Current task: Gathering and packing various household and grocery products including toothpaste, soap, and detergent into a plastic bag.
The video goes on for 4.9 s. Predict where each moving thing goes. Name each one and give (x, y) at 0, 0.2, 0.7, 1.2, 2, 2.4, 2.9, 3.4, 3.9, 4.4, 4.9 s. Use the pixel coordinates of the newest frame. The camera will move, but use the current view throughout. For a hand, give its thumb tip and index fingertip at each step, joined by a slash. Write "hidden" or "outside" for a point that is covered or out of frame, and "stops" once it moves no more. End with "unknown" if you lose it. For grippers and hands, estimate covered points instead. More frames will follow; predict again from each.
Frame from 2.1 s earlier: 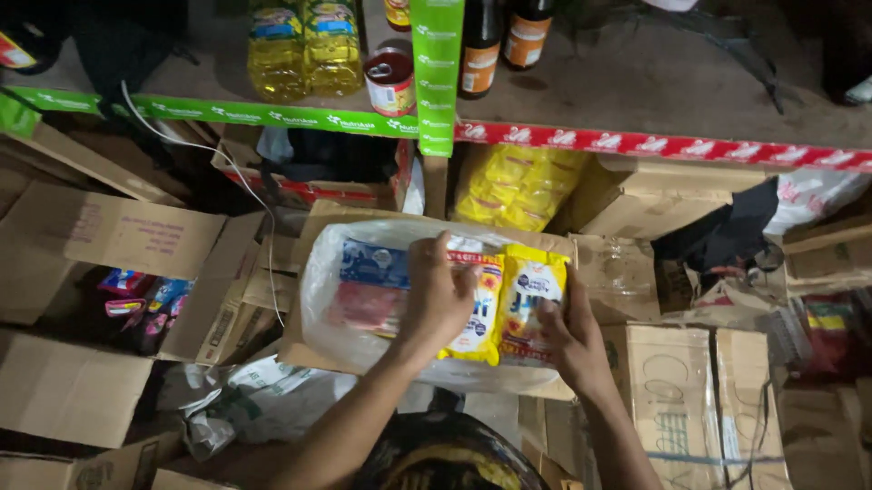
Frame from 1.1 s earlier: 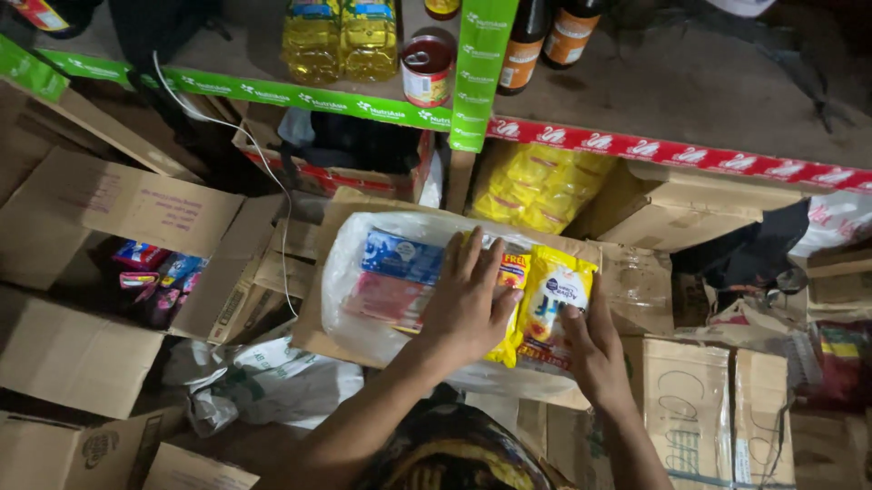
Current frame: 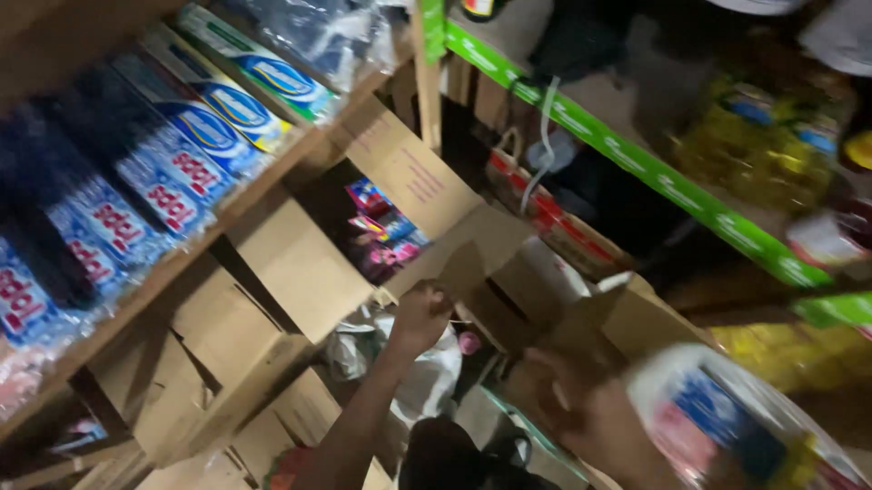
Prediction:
blue Downy sachets: (395, 242) (395, 242) (395, 242) (395, 242) (395, 242) (395, 242) (395, 242) (395, 242) (395, 242) (425, 237) (410, 245)
pink sachet strip: (364, 225) (364, 225) (364, 225) (364, 225) (364, 225) (364, 225) (364, 225) (385, 209) (442, 204) hidden hidden
open cardboard box with purple print: (361, 229) (361, 229) (361, 229) (380, 220) (405, 224) (403, 224) (413, 241) (409, 243) (400, 221) (405, 230) (374, 228)
left hand: (454, 299)/(452, 291) (422, 284)/(421, 274) (426, 275)/(413, 255) (405, 239)/(367, 216) (405, 237)/(388, 237) (399, 236)/(391, 236) (405, 226)/(371, 205) (383, 228)/(377, 224) (448, 210)/(447, 215) (412, 226)/(405, 233) (410, 229)/(404, 241)
right hand: (544, 385)/(542, 345) (459, 342)/(459, 323) (415, 270)/(409, 255) (426, 240)/(428, 218) (480, 231)/(479, 201) (460, 217)/(464, 203) (462, 242)/(462, 233) (462, 238)/(462, 231) (469, 213)/(468, 213) (453, 245)/(454, 241) (422, 259)/(420, 237)

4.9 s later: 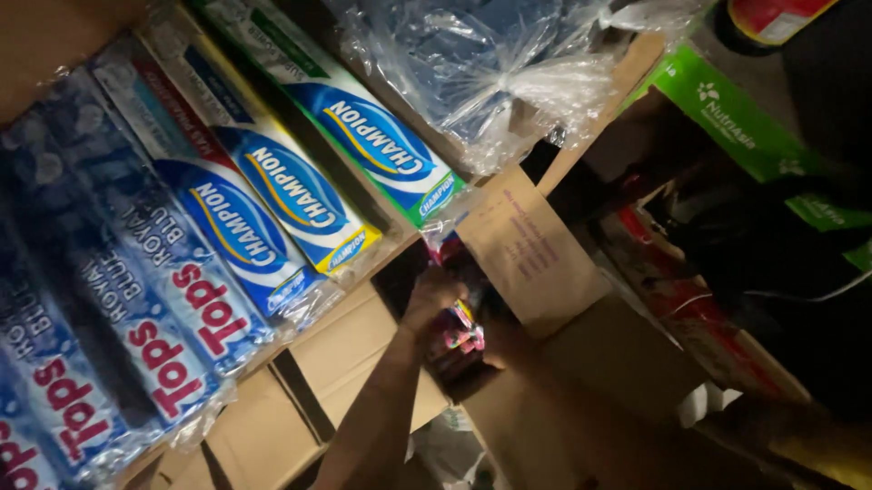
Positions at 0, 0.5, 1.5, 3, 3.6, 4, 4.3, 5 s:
blue Downy sachets: (461, 327) (458, 342) outside hidden hidden hidden hidden hidden
left hand: (461, 298)/(450, 307) (450, 289)/(449, 302) outside/(400, 480) outside outside outside outside outside
right hand: (470, 342)/(472, 308) (490, 335)/(490, 312) outside outside outside outside outside outside

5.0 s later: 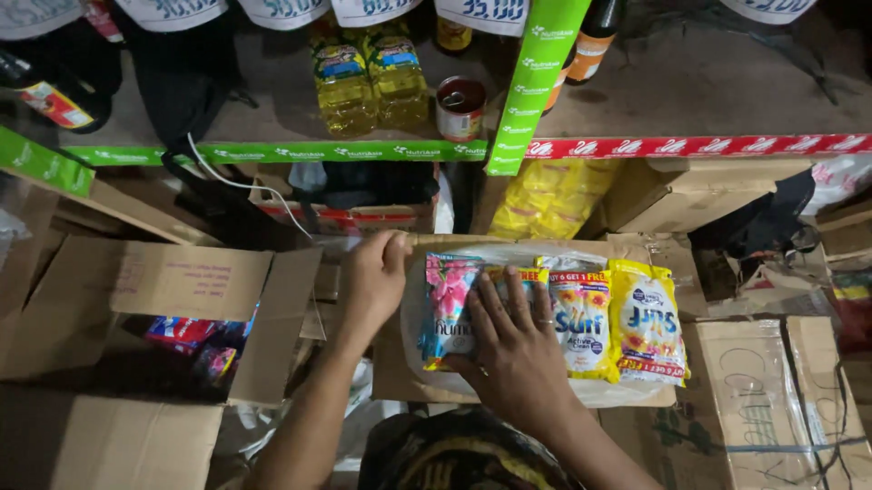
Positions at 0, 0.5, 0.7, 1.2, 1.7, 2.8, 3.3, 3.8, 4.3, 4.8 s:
white plastic bag: (531, 327) (529, 318) (525, 307) (534, 315) (526, 308) (519, 335) (492, 328) (540, 326) (555, 330) (545, 314)
yellow Surf detergent sachets: (647, 323) (647, 323) (647, 323) (647, 323) (647, 323) (647, 323) (628, 319) (638, 319) (652, 322) (652, 322)
blue Downy sachets: (477, 313) (473, 315) (470, 311) (484, 317) (477, 309) (496, 313) stops
left hand: (399, 240)/(403, 247) (433, 241)/(430, 241) (421, 226)/(416, 229) (428, 258)/(440, 254) (434, 243)/(432, 239) (413, 359)/(373, 313) (640, 403)/(666, 362) (626, 389)/(667, 345) (627, 348)/(644, 295) (515, 237)/(506, 235)
right hand: (448, 365)/(473, 294) (444, 373)/(458, 296) (444, 368)/(467, 289) (443, 376)/(444, 271) (444, 362)/(442, 264) (630, 345)/(649, 304) (624, 389)/(639, 350) (700, 377)/(706, 386) (712, 326)/(697, 317) (669, 287)/(658, 270)

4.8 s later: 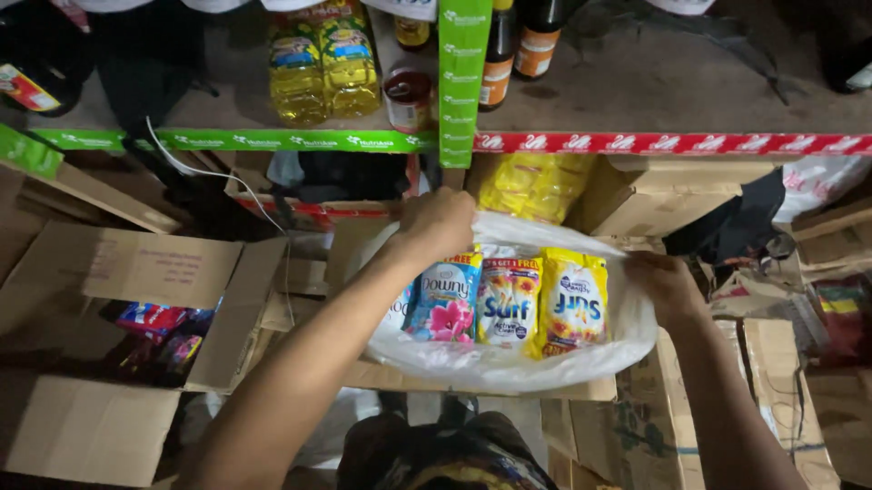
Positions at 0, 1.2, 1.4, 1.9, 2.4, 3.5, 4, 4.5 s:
left hand: (468, 225)/(461, 224) (387, 195)/(389, 206) (374, 210)/(356, 196) (377, 221)/(376, 230) (386, 306)/(332, 237) (464, 344)/(486, 265) (472, 346)/(490, 272) (269, 346)/(279, 301)
right hand: (630, 279)/(621, 262) (626, 249)/(627, 263) (639, 263)/(646, 241) (611, 235)/(614, 243) (631, 323)/(671, 288) (499, 333)/(497, 279) (538, 321)/(529, 258) (386, 266)/(358, 242)

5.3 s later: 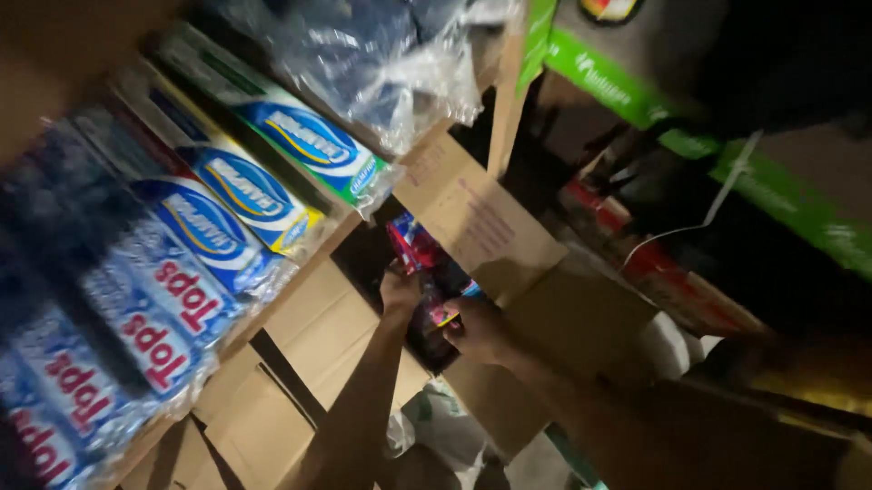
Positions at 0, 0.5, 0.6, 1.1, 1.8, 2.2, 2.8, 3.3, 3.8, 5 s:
red and blue Colgate sachets: (411, 242) (404, 239) (402, 240) (445, 309) outside outside outside outside outside outside
left hand: (422, 265)/(407, 253) (408, 236)/(398, 244) (410, 238)/(401, 241) (429, 323)/(433, 314) outside outside outside outside outside outside
right hand: (443, 336)/(439, 323) (451, 321)/(448, 276) (455, 328)/(453, 289) (464, 307)/(455, 299) outside/(766, 486) outside outside outside outside outside

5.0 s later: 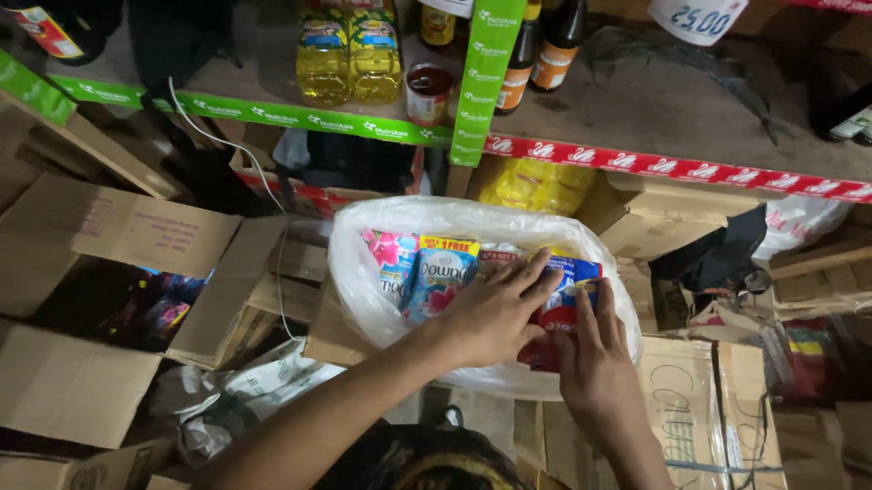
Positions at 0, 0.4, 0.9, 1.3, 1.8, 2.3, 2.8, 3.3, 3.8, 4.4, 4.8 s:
pink sachet strip: hidden hidden hidden hidden hidden hidden (190, 239) (217, 240) (219, 259) (196, 292) (236, 309)
open cardboard box with purple print: (123, 302) (123, 302) (123, 302) (123, 302) (123, 302) (148, 307) (139, 287) (179, 295) (165, 297) (98, 305) (98, 305)
left hand: (543, 335)/(557, 270) (531, 344)/(524, 256) (300, 345)/(299, 319) (186, 345)/(189, 343) (168, 320)/(175, 319) (156, 262)/(177, 260) (174, 265)/(183, 259) (214, 245)/(226, 240) (218, 265)/(230, 276) (228, 359)/(228, 347) (230, 334)/(246, 305)
right hand: (564, 336)/(587, 290) (564, 342)/(591, 293) (330, 389)/(315, 366) (232, 397)/(231, 384) (193, 349)/(196, 342) (201, 332)/(201, 321) (223, 228)/(208, 213) (230, 244)/(227, 239) (237, 228)/(236, 225) (200, 301)/(195, 278) (214, 319)/(235, 271)

